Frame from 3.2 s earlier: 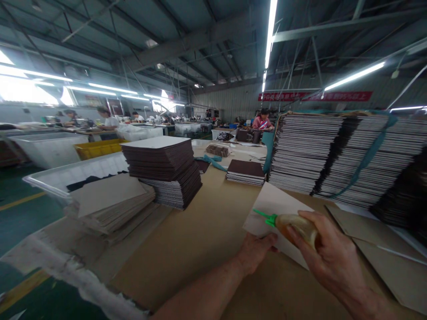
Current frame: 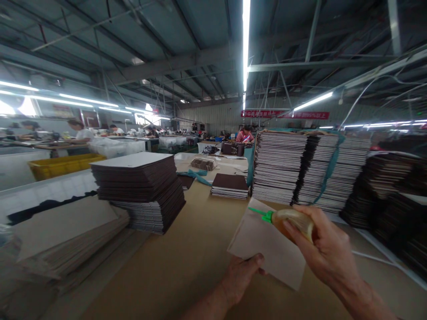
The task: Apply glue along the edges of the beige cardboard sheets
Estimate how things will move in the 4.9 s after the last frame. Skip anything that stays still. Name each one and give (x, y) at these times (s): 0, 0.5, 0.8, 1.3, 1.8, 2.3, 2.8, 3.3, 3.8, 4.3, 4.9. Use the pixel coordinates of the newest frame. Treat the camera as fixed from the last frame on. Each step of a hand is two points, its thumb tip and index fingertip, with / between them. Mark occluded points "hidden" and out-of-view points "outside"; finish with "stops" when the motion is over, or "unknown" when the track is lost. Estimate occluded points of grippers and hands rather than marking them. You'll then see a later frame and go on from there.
glue bottle with green nozzle: (292, 222) (294, 221) (311, 220) (306, 223) (305, 223) (315, 229) (319, 229) (323, 230) (335, 240) (345, 245) (352, 250)
right hand: (289, 220)/(294, 210) (293, 222)/(299, 211) (307, 219)/(315, 210) (302, 223)/(310, 213) (302, 224)/(308, 213) (309, 225)/(315, 218) (319, 229)/(323, 222) (320, 229)/(324, 221) (333, 238)/(337, 232) (341, 241)/(346, 235) (347, 245)/(351, 240)

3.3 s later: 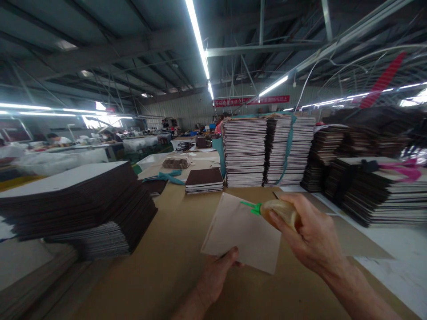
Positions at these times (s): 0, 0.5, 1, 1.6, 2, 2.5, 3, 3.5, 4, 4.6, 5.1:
glue bottle with green nozzle: (278, 213) (289, 219) (296, 222) (301, 225) (308, 226) (309, 228) (312, 229) (320, 232) (326, 236) (325, 241) (327, 235)
right hand: (274, 214)/(279, 204) (286, 219)/(291, 211) (292, 220)/(297, 212) (296, 222)/(301, 215) (303, 223)/(309, 218) (304, 226)/(310, 220) (308, 227)/(313, 221) (313, 231)/(319, 224) (320, 234)/(328, 227) (320, 238)/(325, 232) (322, 235)/(329, 228)

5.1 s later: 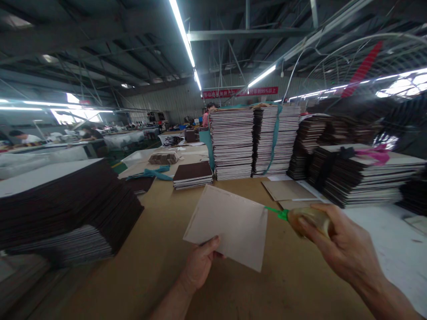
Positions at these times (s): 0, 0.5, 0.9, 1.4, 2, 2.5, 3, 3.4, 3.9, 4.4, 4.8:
glue bottle with green nozzle: (308, 221) (311, 228) (308, 224) (310, 236) (302, 242) (303, 238) (301, 250) (302, 256) (302, 254) (300, 267) (299, 264)
right hand: (303, 222)/(310, 214) (305, 225)/(311, 216) (302, 225)/(310, 217) (305, 231)/(311, 224) (296, 238)/(301, 229) (297, 237)/(304, 230) (296, 246)/(300, 237) (295, 253)/(300, 242) (298, 259)/(303, 245) (296, 266)/(298, 250) (294, 267)/(297, 252)

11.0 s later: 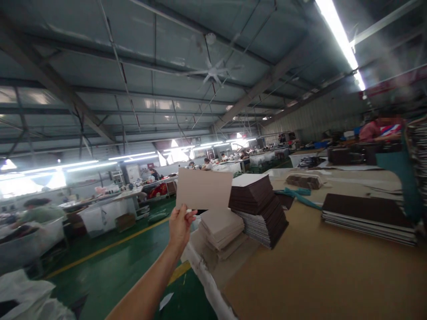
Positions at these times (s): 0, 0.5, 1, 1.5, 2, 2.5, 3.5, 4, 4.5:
beige cardboard sheet: (204, 190) (303, 254) outside outside outside outside (425, 284) outside outside
left hand: (187, 205)/(186, 209) (273, 232)/(273, 231) (339, 267)/(341, 274) (339, 267)/(341, 281) outside (402, 306)/(407, 305) (412, 311)/(421, 318) (419, 315)/outside (414, 312)/(422, 315)

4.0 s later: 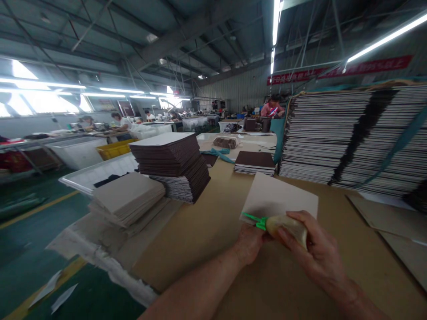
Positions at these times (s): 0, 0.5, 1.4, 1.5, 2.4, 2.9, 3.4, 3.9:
glue bottle with green nozzle: (286, 229) (285, 235) (290, 233) (290, 232) (292, 225) (287, 232) (291, 227) (295, 215)
right hand: (284, 231)/(287, 218) (284, 235)/(286, 222) (286, 233)/(291, 220) (287, 233)/(291, 221) (288, 225)/(291, 212) (287, 233)/(286, 219) (290, 232)/(289, 218) (292, 215)/(297, 202)

